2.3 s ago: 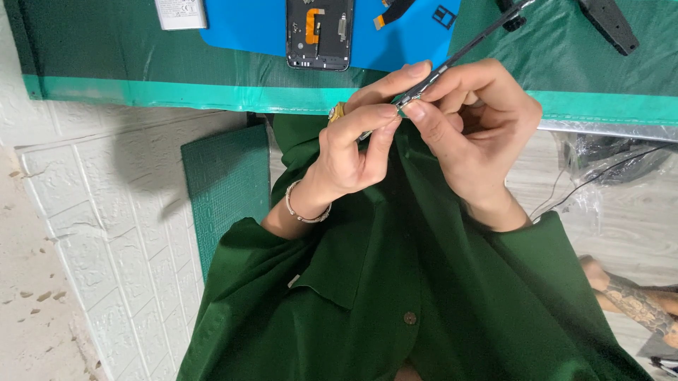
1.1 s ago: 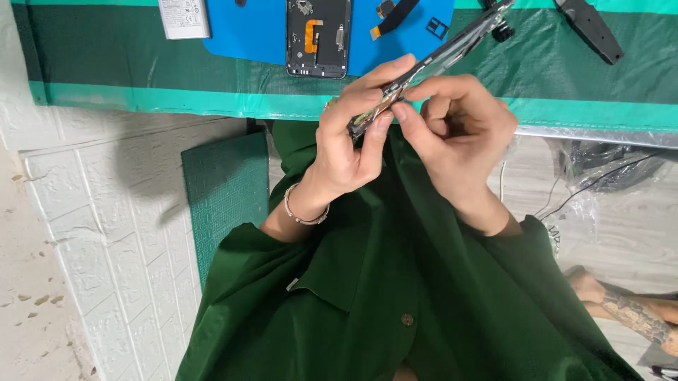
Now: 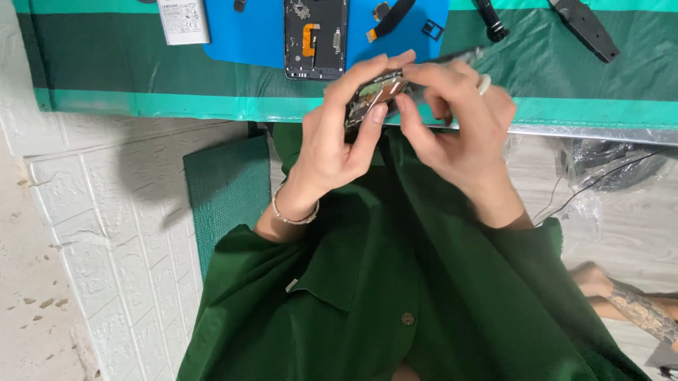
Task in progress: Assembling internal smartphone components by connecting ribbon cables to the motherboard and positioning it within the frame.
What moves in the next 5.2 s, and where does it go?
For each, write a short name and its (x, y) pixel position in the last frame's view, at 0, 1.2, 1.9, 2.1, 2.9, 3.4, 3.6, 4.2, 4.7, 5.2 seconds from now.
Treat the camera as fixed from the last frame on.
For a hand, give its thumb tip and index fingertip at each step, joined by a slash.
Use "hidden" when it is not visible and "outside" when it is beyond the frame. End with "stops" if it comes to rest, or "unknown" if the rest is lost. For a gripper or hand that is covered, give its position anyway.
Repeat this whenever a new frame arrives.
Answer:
open smartphone frame with green motherboard: (390, 89) (384, 103) (384, 71) (387, 68) (390, 78) (389, 69) (387, 68) (382, 63) (393, 62) (405, 74)
left hand: (381, 106)/(386, 62) (384, 56)/(396, 1) (392, 83)/(369, 30) (392, 77)/(372, 36) (399, 96)/(372, 40) (406, 95)/(368, 37) (404, 91)/(367, 35) (403, 70)/(369, 34) (409, 81)/(374, 38) (418, 93)/(385, 51)
right hand: (401, 91)/(409, 76) (413, 111)/(425, 106) (402, 98)/(417, 87) (413, 94)/(422, 85) (422, 67)/(456, 41) (411, 68)/(448, 40) (417, 62)/(452, 33) (428, 61)/(442, 28) (435, 64)/(451, 30) (436, 63)/(466, 45)

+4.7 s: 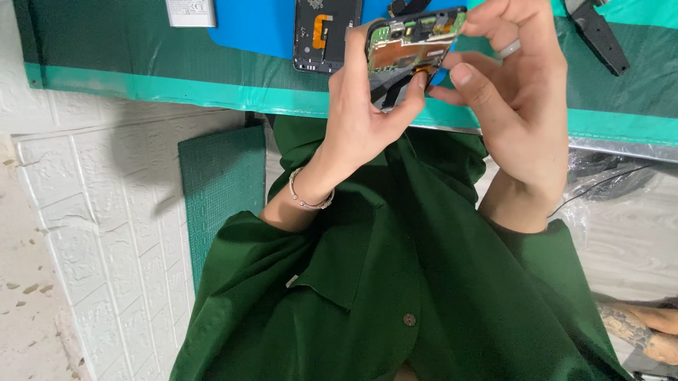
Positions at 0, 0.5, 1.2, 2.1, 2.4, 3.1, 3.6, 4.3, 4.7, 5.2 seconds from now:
open smartphone frame with green motherboard: (410, 58) (420, 71) (429, 79) (422, 74) (417, 78) (426, 68) (425, 36) (415, 54) (417, 54) (422, 68)
left hand: (424, 79)/(391, 31) (431, 92)/(401, 46) (421, 92)/(378, 75) (407, 87)/(378, 73) (402, 91)/(370, 87) (417, 88)/(379, 66) (414, 45)/outside (423, 72)/(409, 30) (425, 72)/(412, 33) (427, 82)/(427, 51)
right hand: (455, 64)/(475, 28) (456, 63)/(489, 45) (451, 85)/(452, 67) (468, 86)/(441, 56) (466, 86)/(440, 58) (470, 81)/(452, 48) (474, 34)/(492, 14) (447, 44)/(459, 30) (441, 40)/(459, 30) (446, 58)/(459, 45)

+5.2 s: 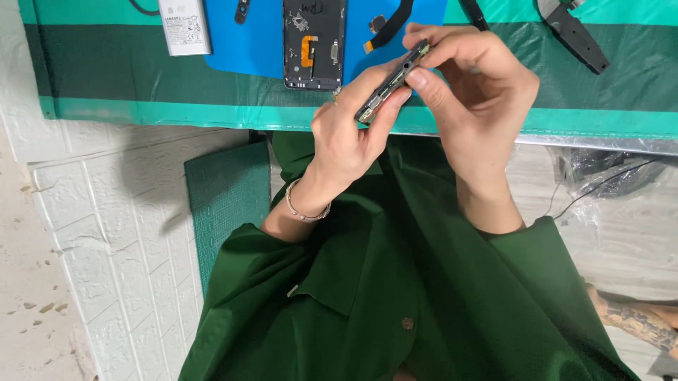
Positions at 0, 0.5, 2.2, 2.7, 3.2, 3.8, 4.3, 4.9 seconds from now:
open smartphone frame with green motherboard: (393, 81) (393, 82) (314, 97) (331, 97) (346, 100) (348, 106) (350, 108) (355, 111)
left hand: (403, 94)/(399, 65) (401, 95)/(393, 68) (311, 78)/(295, 47) (343, 98)/(318, 64) (355, 111)/(345, 84) (356, 117)/(346, 91) (363, 118)/(352, 93) (369, 122)/(360, 99)

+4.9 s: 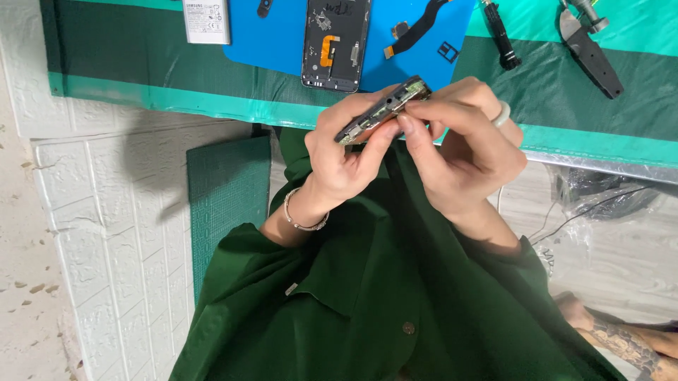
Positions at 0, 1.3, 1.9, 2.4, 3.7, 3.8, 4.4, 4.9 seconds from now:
open smartphone frame with green motherboard: (382, 112) (393, 118) (397, 119) (402, 118) (417, 123) (417, 124) (412, 125) (408, 121)
left hand: (393, 125)/(386, 100) (404, 121)/(389, 108) (405, 120)/(394, 106) (398, 119)/(395, 107) (406, 132)/(415, 109) (407, 133)/(415, 111) (407, 133)/(415, 110) (405, 131)/(412, 102)
right hand: (403, 112)/(414, 108) (407, 115)/(419, 113) (414, 113)/(423, 113) (413, 121)/(426, 109) (441, 111)/(439, 119) (440, 109)/(444, 120) (440, 107)/(442, 118) (428, 110)/(433, 105)

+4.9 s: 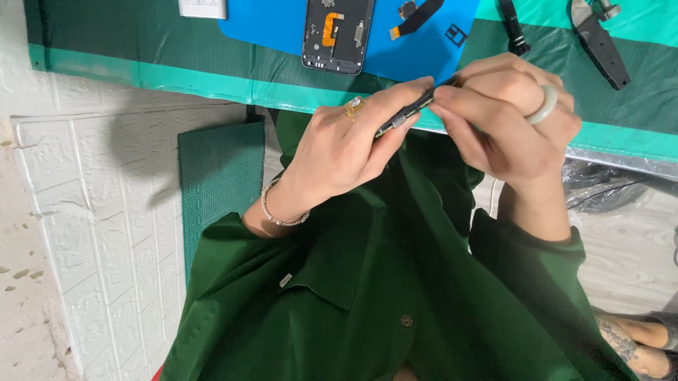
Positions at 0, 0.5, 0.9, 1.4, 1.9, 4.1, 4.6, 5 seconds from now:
open smartphone frame with green motherboard: (413, 108) (410, 101) (409, 103) (407, 102) (406, 97) (358, 121) (380, 116) (386, 112)
left hand: (409, 119)/(419, 89) (413, 117)/(416, 83) (411, 117)/(415, 86) (407, 115)/(410, 83) (409, 117)/(410, 82) (362, 119)/(355, 80) (381, 139)/(372, 97) (386, 135)/(379, 94)
right hand: (435, 97)/(441, 92) (437, 88)/(451, 85) (439, 89)/(453, 83) (431, 97)/(454, 91) (430, 97)/(439, 88) (440, 9)/(456, 18) (393, 132)/(414, 119) (390, 117)/(407, 110)

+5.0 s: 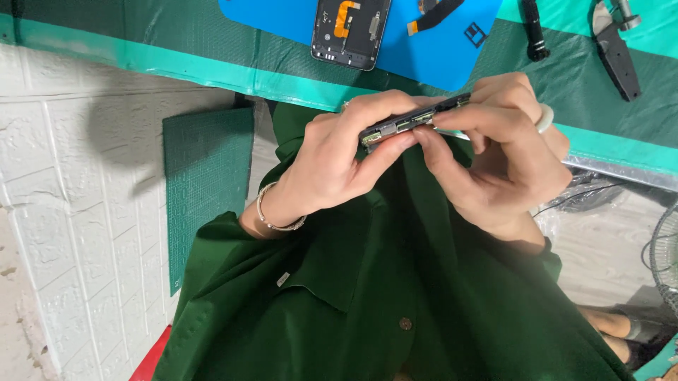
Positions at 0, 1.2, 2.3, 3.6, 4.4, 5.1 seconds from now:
open smartphone frame with green motherboard: (413, 120) (431, 124) (415, 115) (408, 103) (431, 119) (426, 136)
left hand: (408, 142)/(406, 99) (417, 135)/(428, 111) (416, 117)/(408, 64) (360, 125)/(403, 32) (376, 158)/(453, 79) (390, 153)/(453, 105)
right hand: (419, 126)/(439, 119) (410, 151)/(452, 131) (457, 124)/(505, 64) (378, 151)/(474, 68) (415, 136)/(454, 112) (421, 145)/(465, 121)

